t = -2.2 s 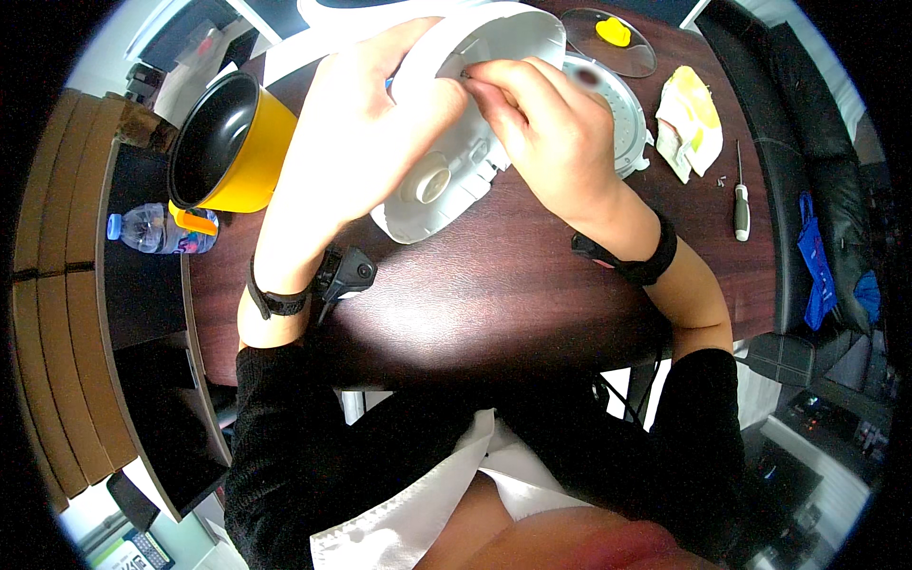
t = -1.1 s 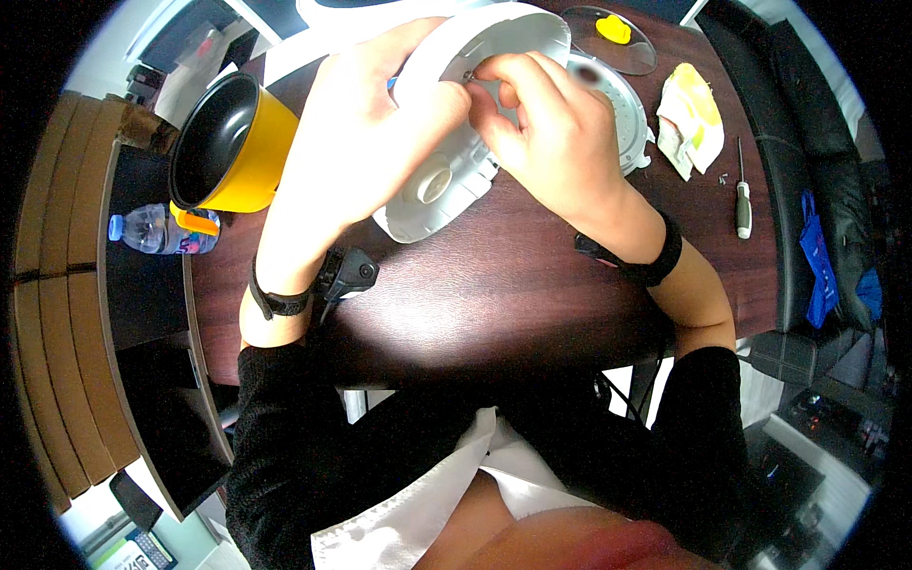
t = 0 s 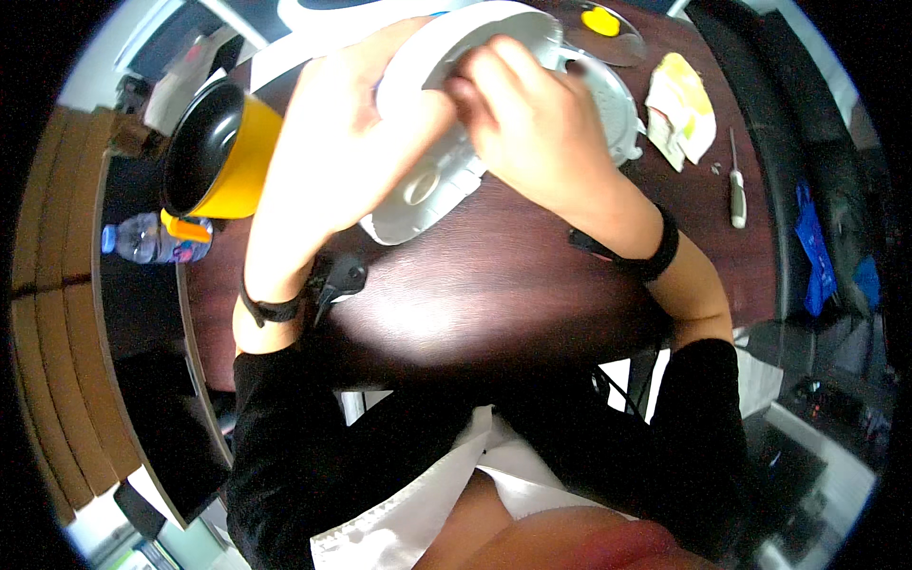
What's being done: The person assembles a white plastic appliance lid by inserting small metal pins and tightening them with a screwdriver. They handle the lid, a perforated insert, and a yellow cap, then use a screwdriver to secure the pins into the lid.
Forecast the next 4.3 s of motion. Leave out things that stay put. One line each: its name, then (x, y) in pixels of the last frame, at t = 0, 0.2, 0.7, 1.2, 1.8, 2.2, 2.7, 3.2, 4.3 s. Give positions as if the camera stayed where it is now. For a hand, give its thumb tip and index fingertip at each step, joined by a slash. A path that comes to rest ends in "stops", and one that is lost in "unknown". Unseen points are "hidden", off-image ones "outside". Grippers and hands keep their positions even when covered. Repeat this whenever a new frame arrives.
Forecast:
small metal screw: (443, 75) (439, 75) (460, 85) (455, 80) (453, 75) (447, 69) hidden hidden hidden
small metal screw: (714, 170) (714, 170) (714, 170) (714, 166) (714, 163) (461, 113) (436, 89) hidden hidden
left hand: (432, 93)/(442, 38) (419, 102)/(442, 43) (433, 101)/(453, 36) (428, 94)/(448, 36) (418, 90)/(435, 34) (448, 38)/(441, 47) (404, 38)/(395, 33) (410, 50)/(396, 32) (458, 52)/(454, 36)
right hand: (455, 97)/(468, 85) (449, 98)/(456, 88) (474, 88)/(465, 120) (718, 167)/(720, 166) (718, 154)/(721, 154) (472, 117)/(469, 118) (446, 87)/(428, 104) (446, 101)/(461, 93) (451, 101)/(462, 127)

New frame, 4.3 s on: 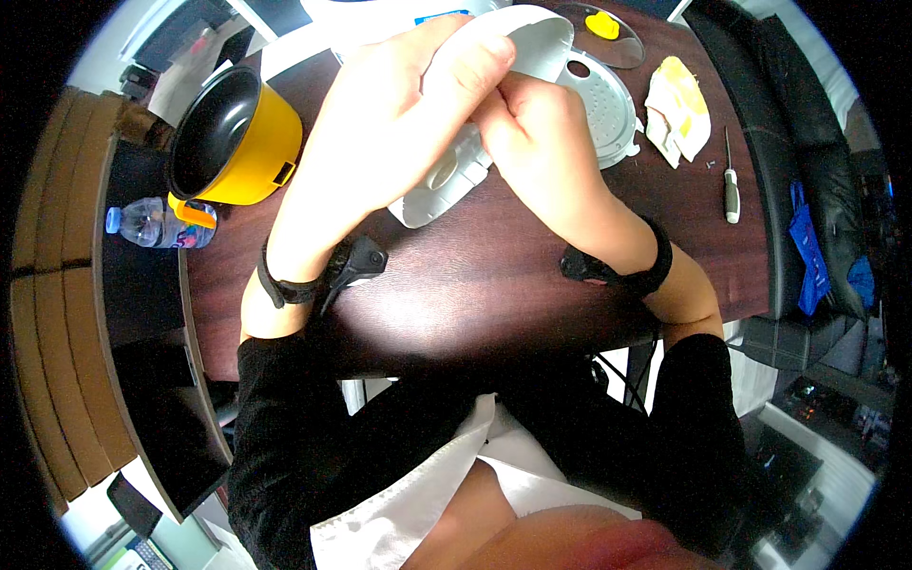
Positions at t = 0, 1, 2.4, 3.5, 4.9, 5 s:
left hand: (485, 43)/(476, 31) (483, 35)/(497, 24) (498, 23)/(515, 37) (519, 31)/(531, 33) (419, 93)/(433, 32) (417, 87)/(426, 26)
right hand: (470, 90)/(477, 115) (471, 88)/(494, 95) (468, 87)/(486, 86) (472, 93)/(494, 101) (713, 159)/(713, 149) (712, 159)/(712, 150)

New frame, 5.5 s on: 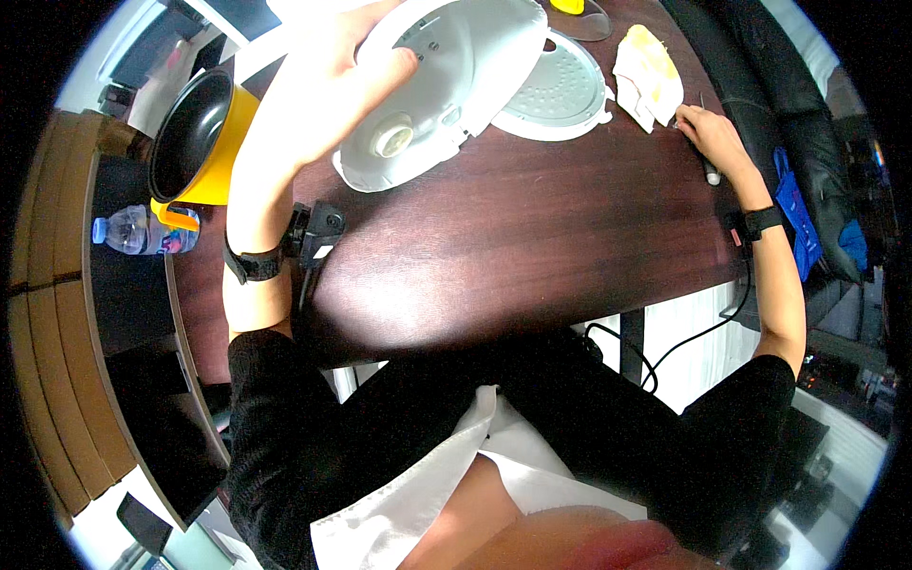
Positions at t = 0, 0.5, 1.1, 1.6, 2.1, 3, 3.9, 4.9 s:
white plastic appliance lid: (436, 83) (435, 87) (437, 86) (428, 83) (465, 96) (440, 220) (406, 198) (379, 135)
small metal screw: (419, 57) (409, 57) (410, 54) hidden hidden hidden hidden (342, 118)
small metal screw: (433, 44) (425, 45) (425, 43) (427, 39) hidden hidden hidden (358, 106)
small metal screw: hidden hidden (677, 127) (532, 113) hidden hidden (509, 287) hidden
left hand: (374, 59)/(376, 15) (368, 55)/(365, 18) (364, 51)/(362, 18) (406, 44)/outside (466, 125)/(475, 35) (362, 274)/(427, 219) (332, 248)/(362, 254) (317, 136)/(338, 102)
right hand: (683, 124)/(682, 114) (680, 125)/(675, 111) (679, 125)/(680, 121) (535, 119)/(534, 117) (599, 91)/(591, 111) (539, 146)/(533, 161) (520, 283)/(522, 271) (522, 71)/(505, 80)

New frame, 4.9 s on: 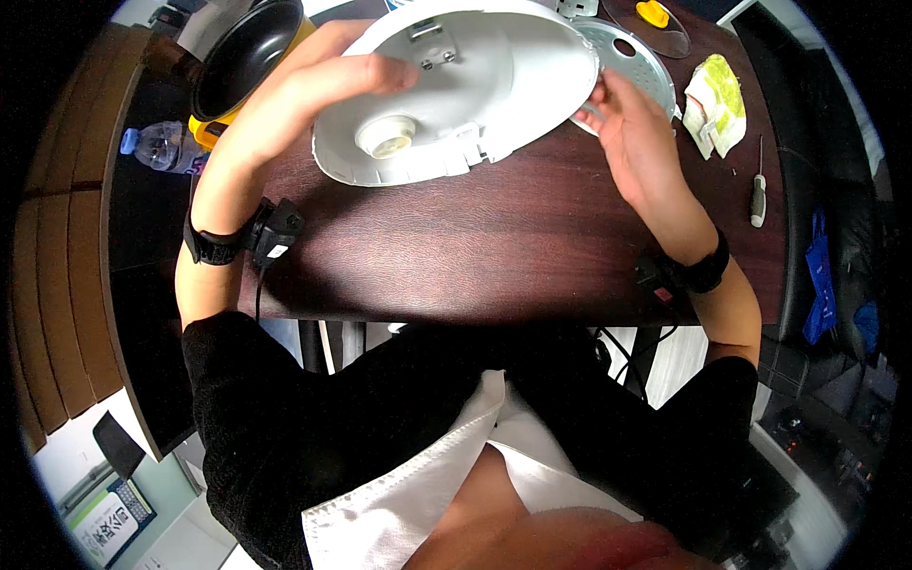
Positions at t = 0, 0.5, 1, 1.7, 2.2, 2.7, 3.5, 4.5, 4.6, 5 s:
white plastic appliance lid: (456, 93) (483, 82) (493, 80) (546, 59) (556, 49) (557, 50) stops
small metal screw: (428, 64) (489, 35) (500, 38) (561, 6) hidden hidden hidden hidden hidden hidden
small metal screw: (447, 57) (506, 29) (516, 33) (575, 3) hidden hidden hidden hidden hidden hidden
left hand: (402, 74)/(422, 49) (441, 64)/(470, 17) (436, 88)/(474, 30) (474, 48)/(496, 13) (499, 41)/(521, 27) (515, 45)/(528, 43) (547, 52)/(572, 12) (552, 52)/outside stops
right hand: (608, 69)/(588, 72) outside (609, 3)/outside (553, 105)/(550, 103) (562, 94)/(559, 97) (561, 95)/(564, 108) (569, 95)/(568, 108) (569, 99)/(578, 102) (569, 98)/(579, 102) (568, 95)/(567, 112)

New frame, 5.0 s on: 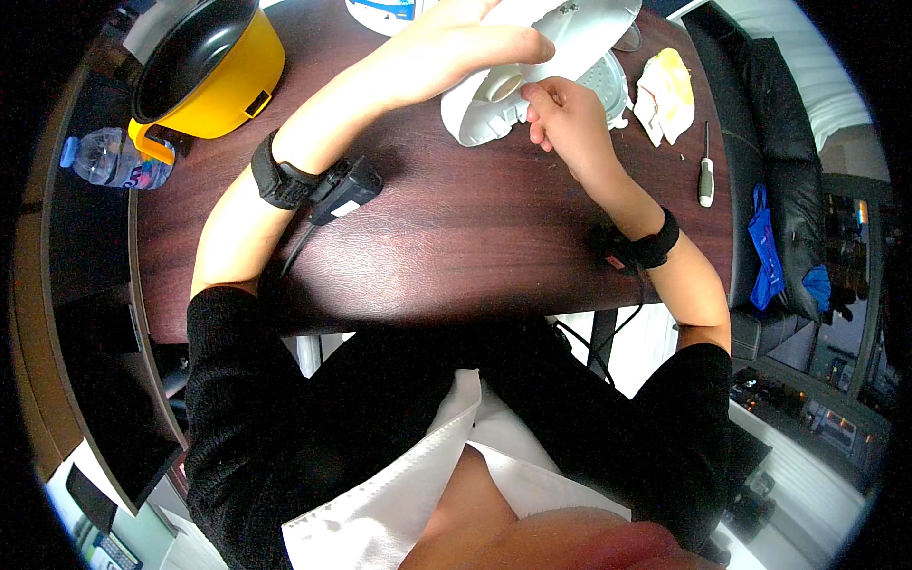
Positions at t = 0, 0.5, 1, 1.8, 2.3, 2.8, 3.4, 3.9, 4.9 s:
white plastic appliance lid: (539, 48) (539, 50) (544, 57) (541, 63) (534, 59) (536, 71) (537, 70) (526, 67) (524, 70)
small metal screw: (681, 157) (681, 157) (681, 157) (681, 157) (681, 157) (681, 157) (684, 157) (549, 110) (514, 96)
left hand: (545, 46)/outside (541, 42)/(555, 8) (558, 60)/(576, 8) (544, 64)/(559, 6) (542, 65)/(565, 3) (547, 64)/outside (546, 55)/outside (530, 55)/(537, 4) (524, 52)/(537, 10)
right hand: (525, 88)/(523, 105) (530, 85)/(519, 108) (522, 98)/(525, 111) (526, 101)/(530, 100) (531, 88)/(515, 106) (689, 157)/(690, 159) (684, 154)/(688, 155) (553, 117)/(554, 113) (513, 91)/(498, 110)

